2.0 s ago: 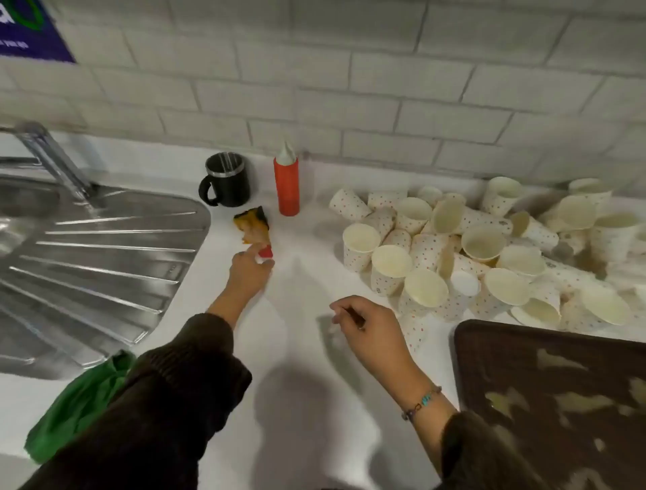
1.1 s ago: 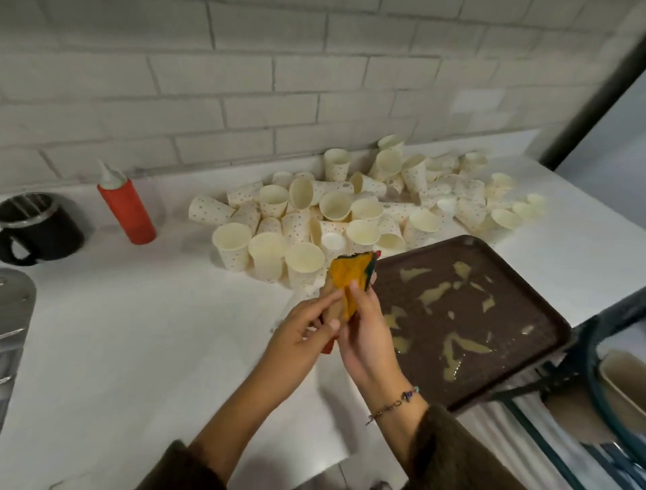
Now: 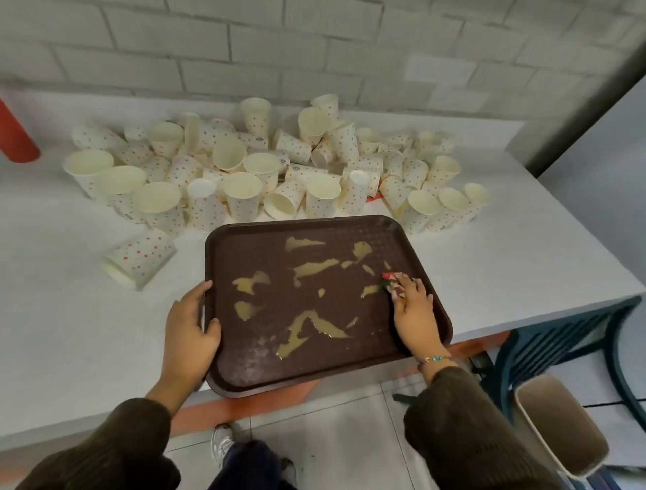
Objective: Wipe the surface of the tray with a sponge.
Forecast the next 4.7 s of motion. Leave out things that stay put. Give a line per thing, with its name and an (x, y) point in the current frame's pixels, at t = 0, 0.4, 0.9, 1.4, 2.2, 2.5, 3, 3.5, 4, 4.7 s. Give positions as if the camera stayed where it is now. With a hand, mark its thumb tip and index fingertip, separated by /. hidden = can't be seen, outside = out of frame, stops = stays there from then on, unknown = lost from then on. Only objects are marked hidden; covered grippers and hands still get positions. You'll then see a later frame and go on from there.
multicolored cloth sponge: (396, 287) (387, 265) (351, 296) (365, 288) (353, 282) (304, 298) (366, 283) (270, 322) (339, 294) (391, 290)
left hand: (214, 318)/(210, 280) (218, 317)/(215, 278) (207, 314)/(193, 276) (206, 314)/(188, 276) (207, 313)/(190, 273) (208, 311)/(186, 271) (208, 312)/(188, 273) (206, 312)/(183, 270) (206, 312)/(187, 273) (207, 316)/(187, 274)
right hand: (396, 291)/(398, 274) (386, 265)/(385, 253) (352, 317)/(337, 295) (358, 295)/(348, 274) (348, 287)/(343, 269) (305, 320)/(288, 299) (357, 292)/(351, 271) (274, 358)/(251, 342) (327, 318)/(318, 290) (385, 311)/(374, 287)

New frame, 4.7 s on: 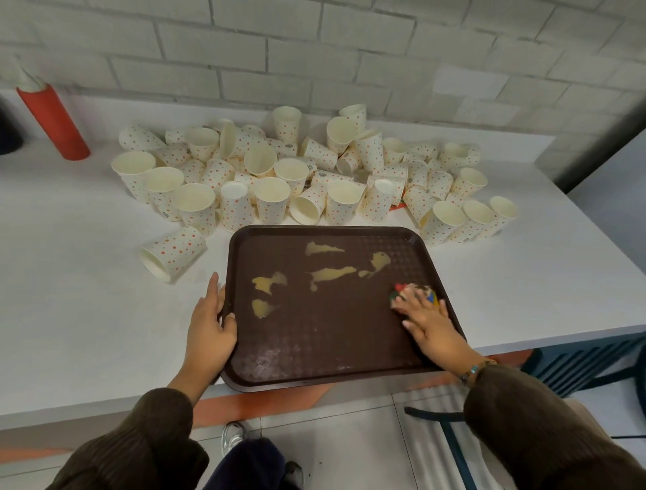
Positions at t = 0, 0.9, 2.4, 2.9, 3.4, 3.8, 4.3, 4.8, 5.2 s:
multicolored cloth sponge: (412, 298) (340, 277) (390, 254) (299, 246) (364, 252) (286, 250) (315, 270) (286, 253) (256, 297)
right hand: (405, 319)/(394, 294) (334, 293)/(329, 270) (382, 255)/(385, 240) (295, 258)/(285, 242) (366, 264)/(358, 252) (287, 256)/(274, 243) (325, 283)/(306, 269) (286, 255)/(276, 243) (262, 308)/(244, 298)

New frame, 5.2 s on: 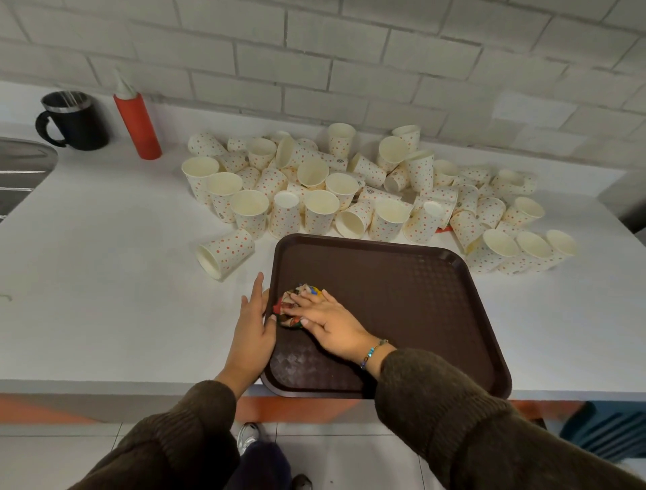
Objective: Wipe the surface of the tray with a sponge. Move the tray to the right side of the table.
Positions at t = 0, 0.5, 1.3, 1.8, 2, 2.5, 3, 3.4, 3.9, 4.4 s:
multicolored cloth sponge: (297, 305) (357, 307) (327, 349) (455, 323) (405, 318) (294, 349) (332, 316) (180, 225) (69, 145) outside
brown plastic tray: (380, 313) (380, 314) (375, 311) (372, 317) (371, 316) (374, 315) (394, 308) stops
left hand: (273, 312)/(263, 271) (274, 312)/(267, 274) (270, 311)/(260, 270) (273, 312)/(263, 272) (272, 312)/(263, 273) (270, 315)/(263, 273) (261, 285)/(274, 274) (82, 209)/(103, 204) outside (14, 190)/(30, 185)
right hand: (301, 317)/(285, 305) (364, 323)/(346, 304) (337, 368)/(320, 354) (449, 336)/(442, 312) (398, 333)/(391, 306) (300, 357)/(284, 352) (349, 298)/(336, 288) (201, 208)/(197, 205) (84, 134)/(84, 134) (57, 161)/(42, 146)

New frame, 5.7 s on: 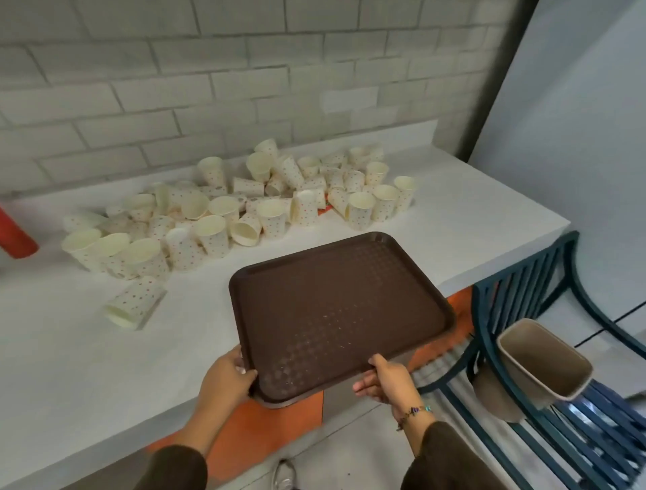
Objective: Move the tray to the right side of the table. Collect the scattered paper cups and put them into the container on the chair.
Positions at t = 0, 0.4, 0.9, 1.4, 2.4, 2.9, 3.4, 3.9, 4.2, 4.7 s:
brown plastic tray: (335, 311) (404, 309) (461, 266) (471, 231) (441, 198) (445, 196) (455, 192) stops
dotted paper cup: (359, 209) (359, 209) (359, 209) (359, 209) (359, 209) (359, 209) (359, 209) (359, 209) (359, 209) (388, 203)
dotted paper cup: (384, 202) (384, 202) (384, 202) (384, 202) (384, 202) (384, 202) (384, 202) (384, 202) (384, 202) (412, 205)
left hand: (254, 372)/(257, 348) (327, 307)/(321, 296) (404, 261)/(393, 245) (438, 241)/(419, 221) (461, 224)/(438, 209) (462, 223)/(437, 208) (434, 213)/(425, 206) (357, 229)/(356, 220) (325, 223)/(327, 214) (351, 206)/(352, 190)
right hand: (371, 363)/(360, 381) (465, 347)/(457, 358) (538, 284)/(536, 286) (506, 255)/(539, 248) (495, 198)/(497, 184) (495, 198)/(498, 185) (476, 192)/(475, 178) (399, 206)/(390, 191) (371, 211)/(368, 202) (390, 198)/(395, 190)

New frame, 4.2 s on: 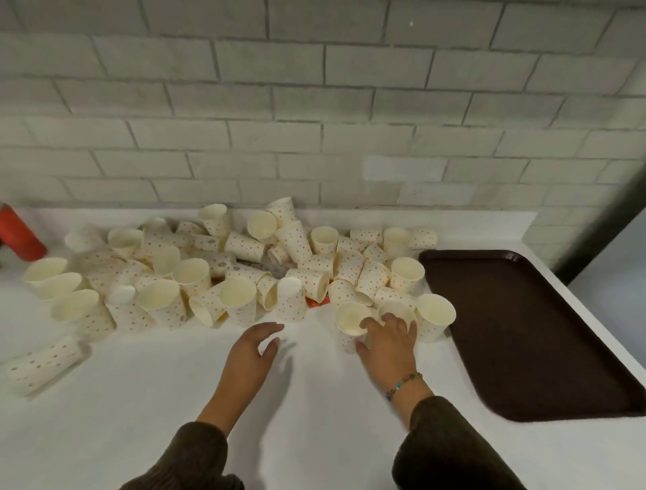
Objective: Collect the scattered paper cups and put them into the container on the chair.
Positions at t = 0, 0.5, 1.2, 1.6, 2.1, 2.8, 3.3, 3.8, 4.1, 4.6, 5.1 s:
dotted paper cup: (351, 325) (392, 320) (380, 345) (379, 353) (482, 451) outside outside stops
dotted paper cup: (396, 314) (429, 334) (424, 339) (425, 345) (527, 414) outside outside stops
dotted paper cup: (308, 284) (308, 284) (306, 278) (305, 282) (397, 394) outside outside stops
dotted paper cup: (345, 294) (338, 298) (349, 308) (330, 319) (414, 342) outside outside stops
left hand: (277, 339)/(285, 327) (333, 319)/(344, 295) (321, 298)/(325, 286) (320, 296)/(314, 299) (391, 392)/(412, 379) outside outside (361, 414)/(374, 408) (262, 348)/(275, 343) (217, 314)/(223, 304) (223, 300)/(231, 290)
right hand: (357, 336)/(361, 319) (379, 336)/(394, 323) (381, 346)/(390, 332) (388, 356)/(393, 342) (533, 467)/(507, 460) outside outside (433, 438)/(423, 422) (324, 352)/(320, 342) (274, 325)/(299, 305) (272, 319)/(293, 292)

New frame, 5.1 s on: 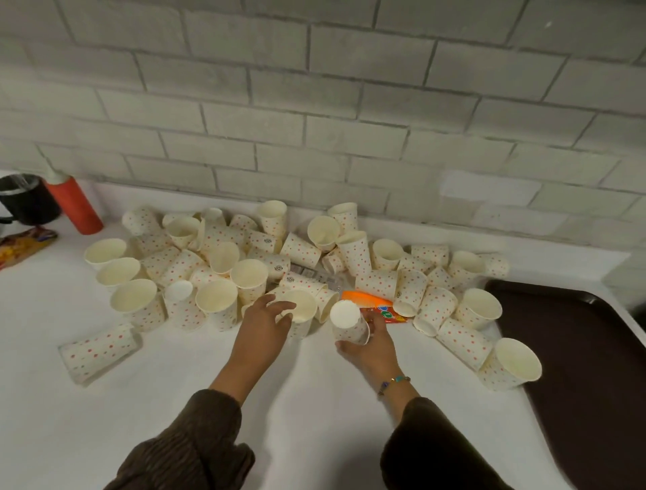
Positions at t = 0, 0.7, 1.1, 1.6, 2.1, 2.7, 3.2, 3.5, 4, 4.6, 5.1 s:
dotted paper cup: (349, 322) (398, 317) (422, 329) (446, 365) (482, 420) outside outside outside hidden hidden hidden
dotted paper cup: (297, 312) (324, 319) (378, 338) (419, 395) (464, 461) outside outside outside outside hidden hidden
dotted paper cup: (311, 292) (311, 292) (311, 292) (319, 298) (376, 350) outside outside outside hidden hidden hidden
left hand: (287, 315)/(294, 304) (314, 325)/(309, 303) (334, 309)/(343, 299) (324, 299)/(330, 286) (365, 330)/(380, 318) outside outside outside outside (341, 448)/(363, 445) (223, 334)/(235, 323)
right hand: (334, 341)/(357, 313) (368, 323)/(377, 310) (393, 328)/(389, 310) (430, 372)/(433, 369) (478, 443)/(492, 417) outside outside outside outside (416, 466)/(410, 447) (274, 361)/(272, 345)

